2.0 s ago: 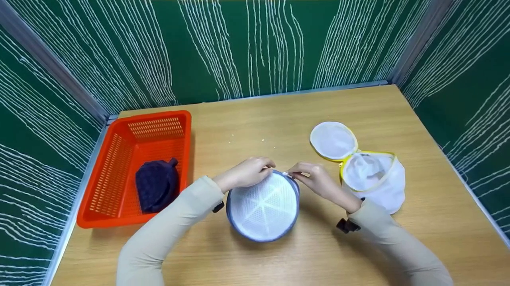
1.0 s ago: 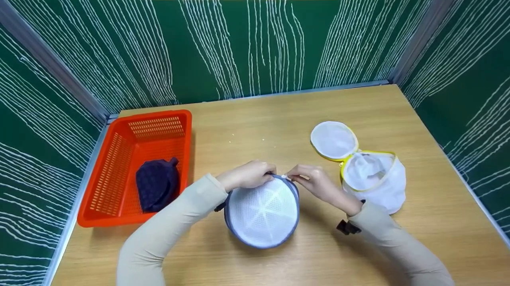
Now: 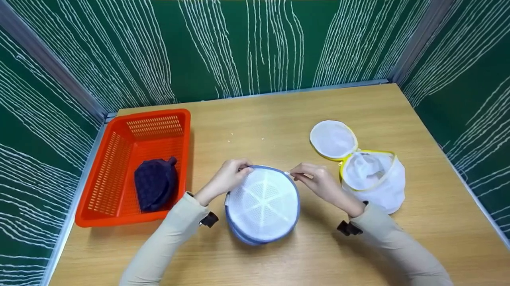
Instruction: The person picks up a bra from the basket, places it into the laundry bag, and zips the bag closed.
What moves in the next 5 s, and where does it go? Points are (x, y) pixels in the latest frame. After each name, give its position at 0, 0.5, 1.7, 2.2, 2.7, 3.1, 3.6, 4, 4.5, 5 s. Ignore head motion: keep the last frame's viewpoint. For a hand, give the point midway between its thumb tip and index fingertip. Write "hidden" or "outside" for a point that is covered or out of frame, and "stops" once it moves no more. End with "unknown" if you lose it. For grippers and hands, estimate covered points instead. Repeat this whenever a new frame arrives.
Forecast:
white mesh laundry bag with blue trim: (262, 205) (263, 198) (261, 195) (262, 197) (262, 202) (262, 206) (262, 203) (261, 195) (260, 189) (259, 191)
left hand: (263, 167) (251, 166) (266, 154) (284, 163) (283, 171) (281, 173) (271, 169) (259, 163) (247, 165) (248, 167)

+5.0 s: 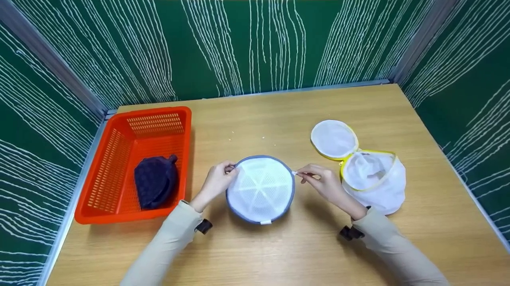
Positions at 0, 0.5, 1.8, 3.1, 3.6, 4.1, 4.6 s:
left hand: (249, 166) (253, 154) (286, 160) (261, 162) (250, 164) stops

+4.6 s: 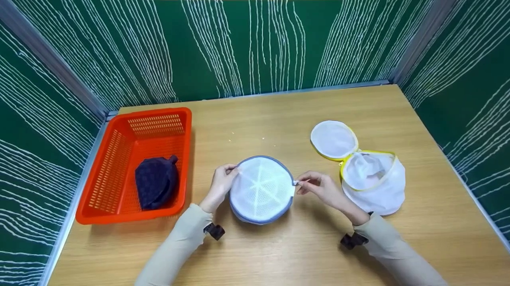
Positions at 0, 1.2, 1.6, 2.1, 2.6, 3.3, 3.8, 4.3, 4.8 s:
white mesh laundry bag with blue trim: (261, 190) (263, 186) (263, 178) (265, 161) (265, 139) (263, 118) stops
left hand: (249, 167) (243, 179) (243, 169) (247, 155) (248, 136) (248, 120) stops
right hand: (307, 181) (306, 179) (308, 168) (308, 148) (307, 128) (303, 111) (299, 111) stops

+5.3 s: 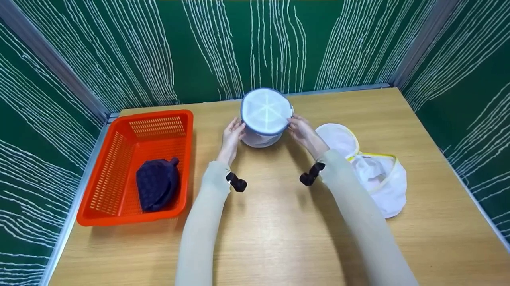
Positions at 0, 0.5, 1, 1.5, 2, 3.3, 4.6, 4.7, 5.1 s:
white mesh laundry bag with yellow trim: (378, 176) (378, 176) (378, 176) (378, 176) (378, 176) (371, 178) (342, 177) (339, 176) (330, 178)
left hand: (251, 119) (249, 129) (264, 139) (294, 153) (326, 171) (362, 187) (328, 175) (324, 174) (312, 176)
right hand: (297, 114) (307, 121) (318, 125) (339, 133) (366, 135) (399, 153) (381, 163) (379, 164) (369, 165)

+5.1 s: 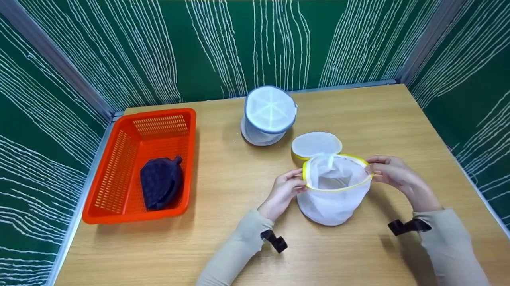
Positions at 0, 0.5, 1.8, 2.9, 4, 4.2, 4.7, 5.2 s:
white mesh laundry bag with yellow trim: (332, 182) (316, 185) (269, 194) (267, 200) stops
left hand: (316, 175) (297, 180) (246, 188) (238, 191) (183, 154) (182, 154) (184, 162) (186, 166)
right hand: (374, 164) (359, 169) (314, 178) (306, 182) stops

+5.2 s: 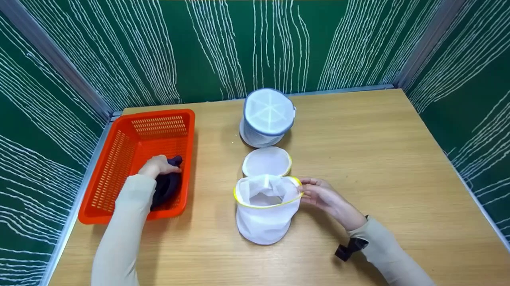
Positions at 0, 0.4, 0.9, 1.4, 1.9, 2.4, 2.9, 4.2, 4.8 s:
white mesh laundry bag with yellow trim: (266, 201) (266, 201) (266, 201) (267, 202) (267, 202) (266, 202) (267, 202) (266, 206) (266, 214)
dark navy lace bra: (166, 186) (165, 186) (162, 182) (160, 174) (161, 155) (167, 135) (179, 126) (241, 152) (258, 174)
left hand: (184, 167) (182, 172) (174, 169) (171, 160) (167, 146) (169, 133) (180, 129) (234, 158) (249, 174)

